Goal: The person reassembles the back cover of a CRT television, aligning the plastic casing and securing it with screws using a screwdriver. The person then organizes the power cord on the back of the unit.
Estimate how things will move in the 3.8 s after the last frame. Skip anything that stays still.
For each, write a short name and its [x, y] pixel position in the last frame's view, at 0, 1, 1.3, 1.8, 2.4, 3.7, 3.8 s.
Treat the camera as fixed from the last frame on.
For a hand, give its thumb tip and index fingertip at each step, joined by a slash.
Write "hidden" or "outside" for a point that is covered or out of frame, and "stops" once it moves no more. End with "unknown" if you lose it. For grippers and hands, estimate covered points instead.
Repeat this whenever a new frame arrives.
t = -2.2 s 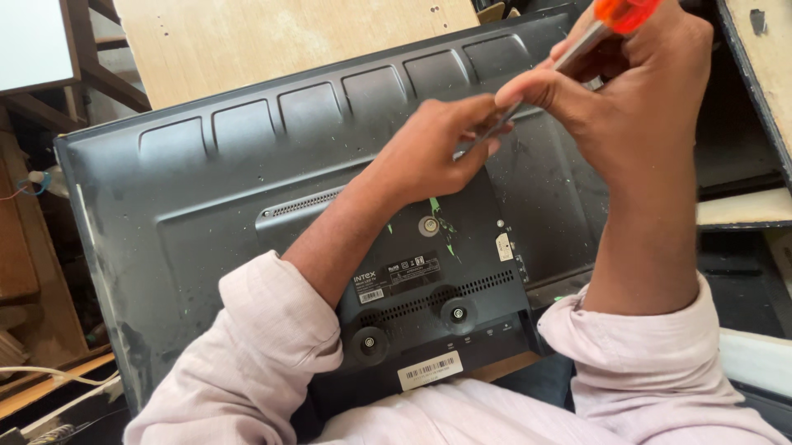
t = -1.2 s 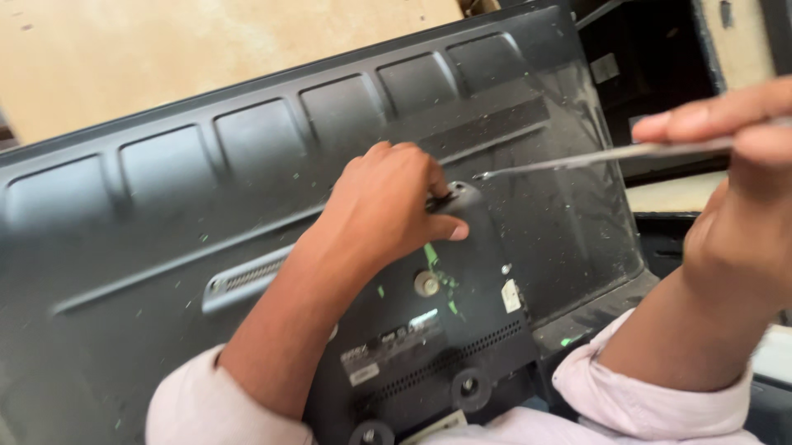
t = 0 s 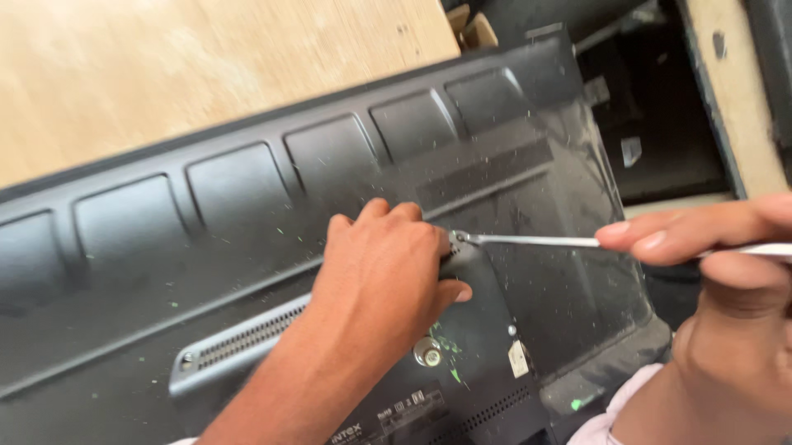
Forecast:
long screwdriver with red handle: [656, 246] outside [674, 171] [659, 66] [587, 141] outside outside
left hand: [462, 303]/[440, 267] [463, 285]/[439, 245] [465, 279]/[444, 230] [445, 262]/[417, 216] outside outside outside
right hand: [647, 267]/[656, 270] [629, 223]/[659, 188] [569, 212]/[590, 188] [543, 126]/[585, 111] [506, 172]/[532, 173] outside outside

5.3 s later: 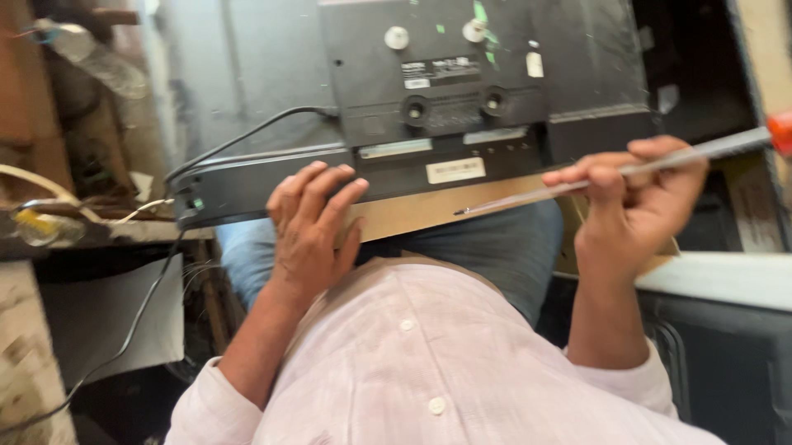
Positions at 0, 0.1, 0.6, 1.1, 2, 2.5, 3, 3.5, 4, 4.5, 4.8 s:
long screwdriver with red handle: [662, 163] [638, 183] [592, 343] [523, 323] [510, 294] [507, 290] [510, 291] [507, 295] [460, 287] [403, 259] [398, 265]
left hand: [355, 221]/[360, 182] [361, 229]/[367, 203] [464, 278]/[474, 274] [500, 252]/[504, 260] [497, 242]/[501, 246] [506, 263]/[503, 264] [508, 265]/[512, 263] [506, 268]/[505, 272] [376, 231]/[390, 218] [119, 307]/[126, 301] outside
right hand: [608, 162]/[639, 152] [605, 178]/[638, 165] [557, 321]/[564, 319] [540, 337]/[518, 315] [508, 307]/[515, 293] [511, 300]/[503, 301] [522, 296]/[505, 305] [509, 319]/[510, 315] [482, 302]/[484, 293] [425, 280]/[423, 268] [413, 283]/[414, 271]

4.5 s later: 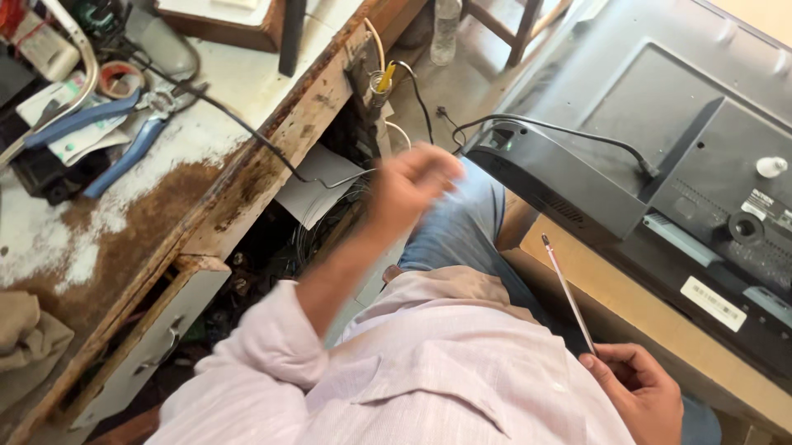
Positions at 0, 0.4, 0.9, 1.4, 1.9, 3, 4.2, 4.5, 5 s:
long screwdriver with red handle: [584, 328] [579, 328] [557, 323] hidden hidden hidden hidden hidden hidden
black TV power cord: [557, 127] [557, 127] [557, 127] [557, 127] [557, 127] [710, 216] [695, 261] [672, 208] [664, 193]
left hand: [452, 167]/[456, 168] [160, 76]/[168, 70] [337, 139]/[332, 109] [147, 142]/[169, 149] unknown
right hand: [590, 360]/[593, 351] [580, 352]/[585, 345] [552, 337]/[550, 313] [551, 292]/[558, 271] [592, 321]/[597, 304] [583, 302]/[568, 279] [665, 262]/[671, 250] [671, 199]/[681, 190] outside

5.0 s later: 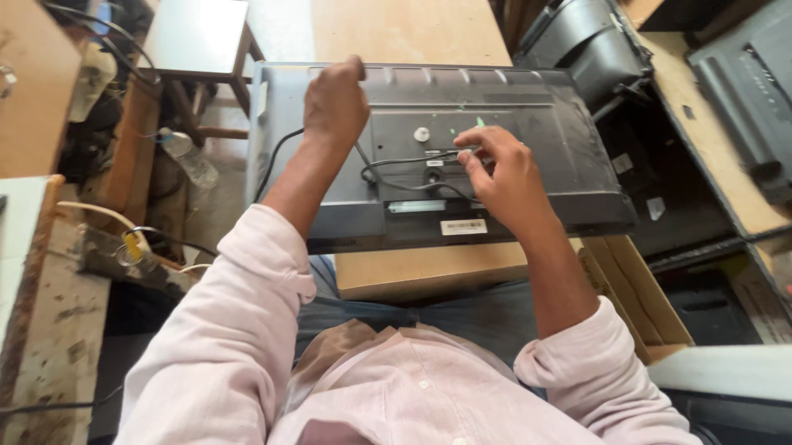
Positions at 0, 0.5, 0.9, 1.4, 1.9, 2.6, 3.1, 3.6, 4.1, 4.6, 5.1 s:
black TV power cord: [408, 173] [409, 156] [412, 168] [442, 168] [440, 188] [438, 187] [429, 174] [483, 206] [433, 200] [389, 186] [437, 182]
left hand: [352, 83]/[360, 75] [496, 151]/[501, 117] [486, 173]/[508, 121] [451, 199]/[451, 186] [337, 243]/[344, 229] [471, 114]/[475, 114] [532, 158]/[526, 155] [472, 173]/[471, 168] [342, 296]/[349, 292] [375, 152]/[384, 142] [436, 246]/[452, 214]
right hand: [461, 154]/[458, 141] [510, 125]/[479, 133] [496, 129]/[484, 131] [501, 139]/[498, 137] [476, 212]/[484, 203] [466, 201]/[469, 189] [491, 191]/[483, 186] [466, 264]/[473, 232] [419, 222]/[423, 219] [380, 161]/[379, 151] [474, 144]/[481, 140]

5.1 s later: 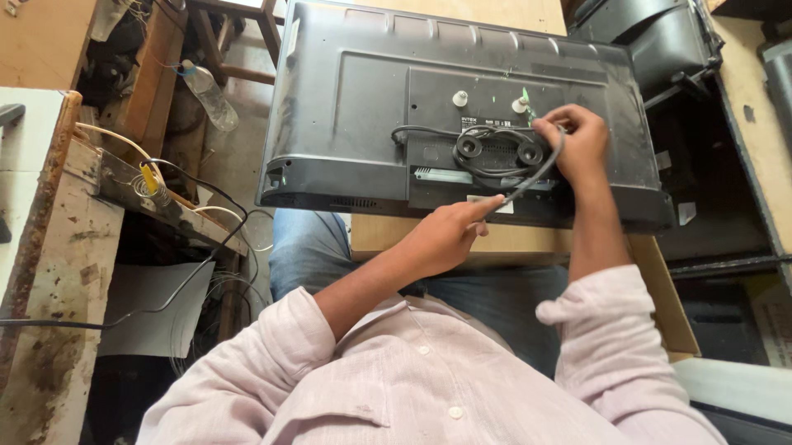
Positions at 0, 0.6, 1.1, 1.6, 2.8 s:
black TV power cord: [495, 158] [508, 155] [505, 159] [518, 150] [504, 168]
left hand: [479, 225]/[504, 195] [411, 187]/[409, 179] [501, 96]/[505, 99] [569, 178]/[568, 171] [479, 239]/[511, 215]
right hand: [535, 124]/[543, 121] [529, 192]/[535, 173] [525, 188]/[536, 189] [529, 214]/[540, 201] [685, 252]/[665, 241]

